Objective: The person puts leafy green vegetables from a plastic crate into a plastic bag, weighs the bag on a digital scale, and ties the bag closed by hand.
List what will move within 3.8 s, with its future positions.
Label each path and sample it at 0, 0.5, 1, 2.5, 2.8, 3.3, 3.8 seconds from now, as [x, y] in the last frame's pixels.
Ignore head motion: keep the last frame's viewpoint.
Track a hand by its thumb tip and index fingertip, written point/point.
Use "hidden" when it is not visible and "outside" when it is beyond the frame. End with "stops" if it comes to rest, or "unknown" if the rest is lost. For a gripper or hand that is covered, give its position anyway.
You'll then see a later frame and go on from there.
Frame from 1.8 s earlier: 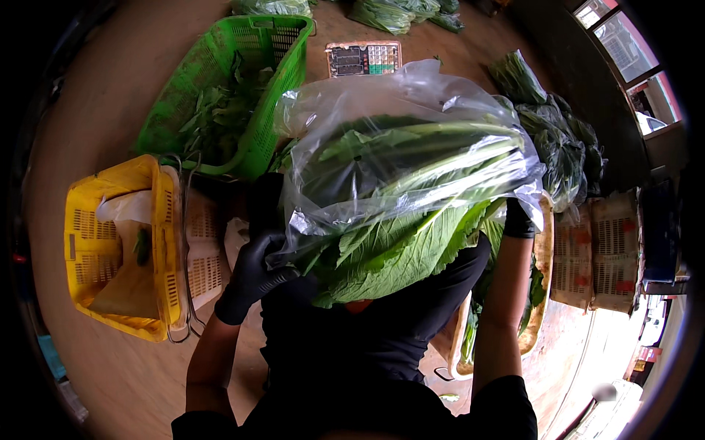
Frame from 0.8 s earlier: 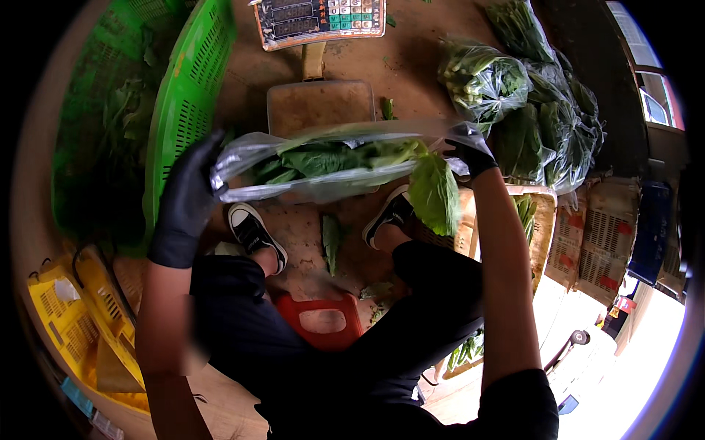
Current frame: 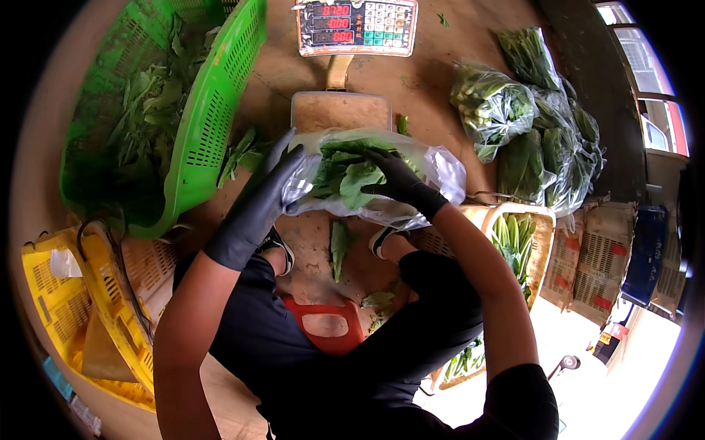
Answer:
clear plastic bag: [369, 176] [357, 150] [357, 174] [504, 314] stops
bunch of leafy greens: [352, 170] [328, 159] [342, 156] stops
bunch of leafy greens: hidden hidden hidden [485, 321] [493, 327] [524, 326] [498, 329]
left hand: [290, 150]/[296, 133] [235, 94]/[276, 86] [248, 123]/[244, 99] outside outside [486, 421]/[499, 393] [468, 405]/[477, 382]
right hand: [365, 186]/[361, 151] [324, 168]/[339, 152] [462, 207]/[461, 187] [466, 360]/[486, 351] [484, 368]/[489, 361] [519, 372]/[524, 367] [490, 366]/[493, 364]

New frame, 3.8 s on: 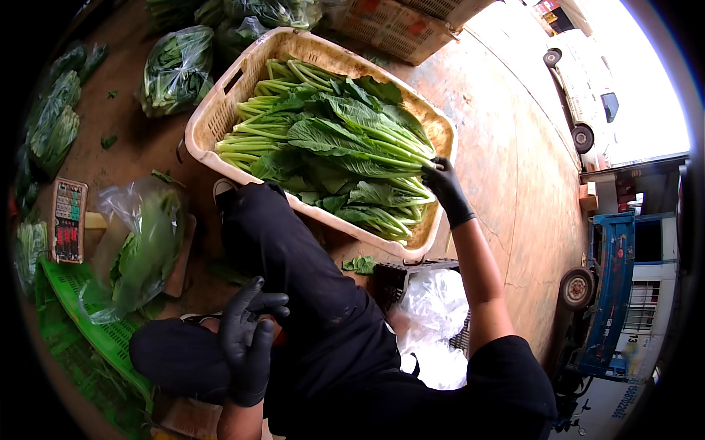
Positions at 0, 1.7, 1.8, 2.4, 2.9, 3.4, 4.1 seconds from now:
clear plastic bag: [138, 247] [125, 258] [123, 261] [127, 274] [125, 275] [142, 259] [120, 276]
bunch of leafy greens: [149, 250] [149, 250] [149, 250] [149, 250] [143, 268] [143, 255] [118, 276]
bunch of leafy greens: [369, 141] [153, 248] [150, 251] [126, 276] hidden hidden hidden
left hand: [271, 320]/[258, 281] [137, 324]/[139, 324] [133, 327]/[135, 327] [127, 327]/[129, 328] [133, 330]/[132, 325] [182, 258]/[183, 258] [125, 328]/[118, 323]
right hand: [425, 166]/[429, 160] [140, 225]/[151, 231] [137, 227]/[147, 236] [145, 265]/[129, 247] [128, 194]/[128, 199] [100, 201]/[101, 198] [112, 195]/[115, 185]

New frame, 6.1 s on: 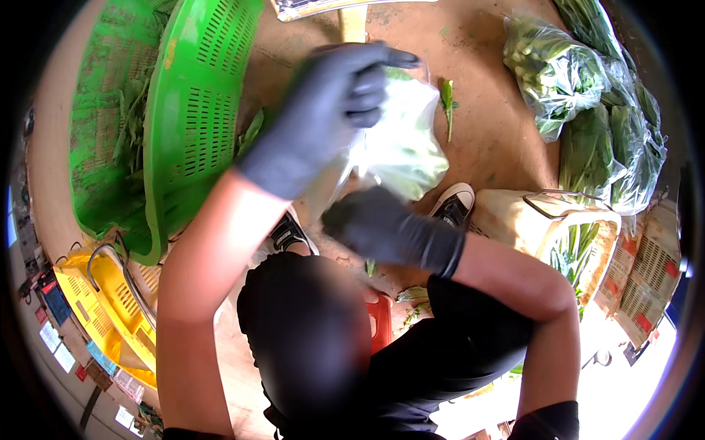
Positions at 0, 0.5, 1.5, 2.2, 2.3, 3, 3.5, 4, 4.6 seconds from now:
clear plastic bag: [394, 137] [358, 156] [368, 272] hidden hidden hidden hidden hidden hidden
bunch of leafy greens: [397, 148] [357, 168] [377, 275] hidden hidden hidden hidden hidden hidden
clear plastic bag: hidden hidden hidden hidden hidden [250, 310] [246, 314] [254, 285] [244, 349]
left hand: [378, 55]/[405, 72] [321, 105]/[347, 78] [272, 88]/[298, 77] [244, 298]/[244, 287] [247, 310]/[242, 299] [245, 297]/[248, 285] [267, 358]/[272, 354] [260, 307]/[260, 304] [262, 395]/[258, 395]
right hand: [344, 234]/[343, 229] [387, 233]/[374, 112] [309, 372]/[304, 336] [673, 294]/[673, 287] [645, 288]/[646, 279] [498, 368]/[495, 349] [495, 366]/[493, 349] [495, 363]/[493, 346] [309, 432]/[288, 422]

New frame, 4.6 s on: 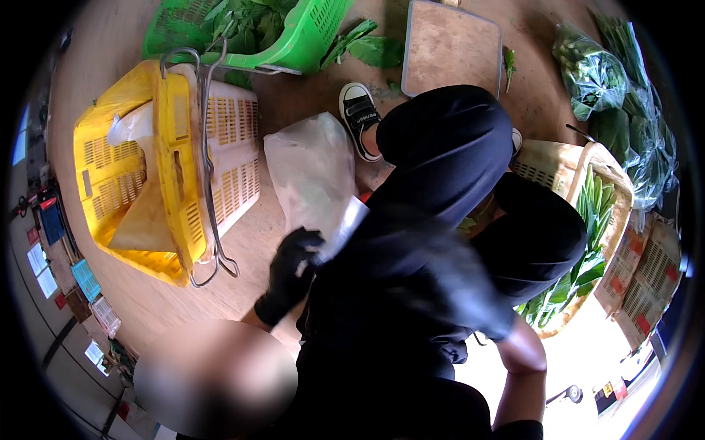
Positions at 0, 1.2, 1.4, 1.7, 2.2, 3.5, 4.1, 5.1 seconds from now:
clear plastic bag: [317, 187] [586, 218] [586, 233] [585, 232] [570, 224] [482, 191] [568, 237] [526, 135]
left hand: [317, 256]/[314, 252] [550, 171]/[542, 139] [564, 171]/[551, 140] [539, 168]/[526, 150] [482, 161]/[493, 161] [481, 244]/[484, 229] [488, 150]/[532, 121] [490, 102]/[492, 68]
right hand: [407, 277]/[405, 230] [605, 267]/[594, 229] [603, 280]/[595, 244] [608, 293]/[602, 256] [604, 289]/[594, 249] [500, 238]/[502, 217] [608, 273]/[614, 243] [524, 335]/[532, 329]

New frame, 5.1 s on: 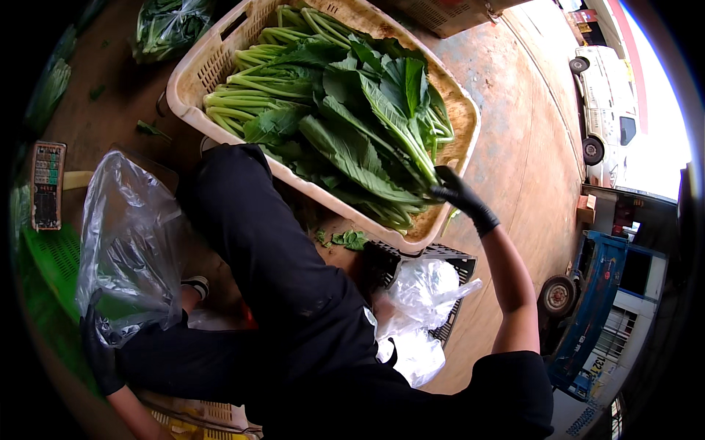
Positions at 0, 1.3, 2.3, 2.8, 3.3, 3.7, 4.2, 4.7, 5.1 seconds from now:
clear plastic bag: [130, 247] [124, 266] [123, 269] [125, 272] [124, 271] [123, 273] [56, 356] hidden [66, 327]
bunch of leafy greens: [399, 126] [368, 120] [376, 118] [428, 96] [432, 213] [431, 222] [415, 49] [73, 325] [93, 228]
left hand: [105, 325]/[93, 298] [94, 334]/[89, 312] [90, 337]/[88, 315] [94, 341]/[84, 319] [85, 337]/[75, 313] [80, 345]/[67, 320] unknown
right hand: [429, 189]/[434, 165] [405, 188]/[405, 146] [399, 190]/[409, 153] [493, 152]/[468, 139] [459, 247]/[431, 245] [445, 258]/[426, 240] [282, 284]/[296, 193] [80, 261]/[48, 259] [109, 211]/[101, 197]

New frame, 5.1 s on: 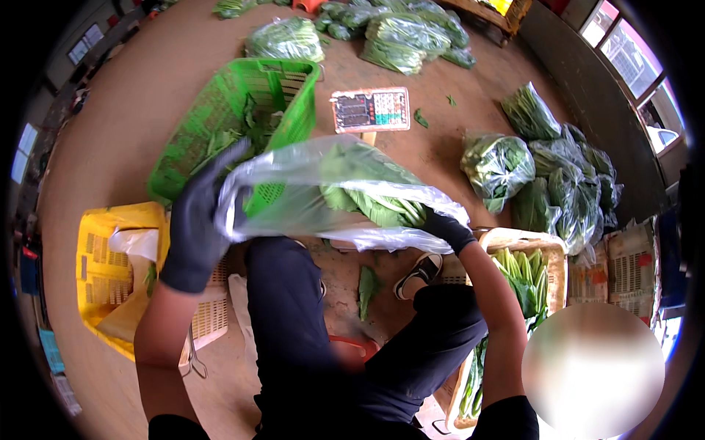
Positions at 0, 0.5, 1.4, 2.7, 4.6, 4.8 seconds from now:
clear plastic bag: [336, 196] [366, 202] [403, 243] [403, 243] [333, 191] [392, 179]
bunch of leafy greens: [372, 192] [362, 205] [379, 229] stops
bunch of leafy greens: hidden hidden [476, 373] [484, 366] [417, 148] [312, 213]
left hand: [223, 173]/[232, 138] [301, 187]/[304, 176] [263, 187]/[266, 177] [252, 184]/[257, 177] [319, 194]/[321, 186] [288, 189]/[300, 185]
right hand: [408, 221]/[408, 203] [431, 208]/[432, 185] [456, 414]/[489, 396] [479, 410]/[508, 389] [381, 233]/[385, 206] [365, 220]/[353, 185]

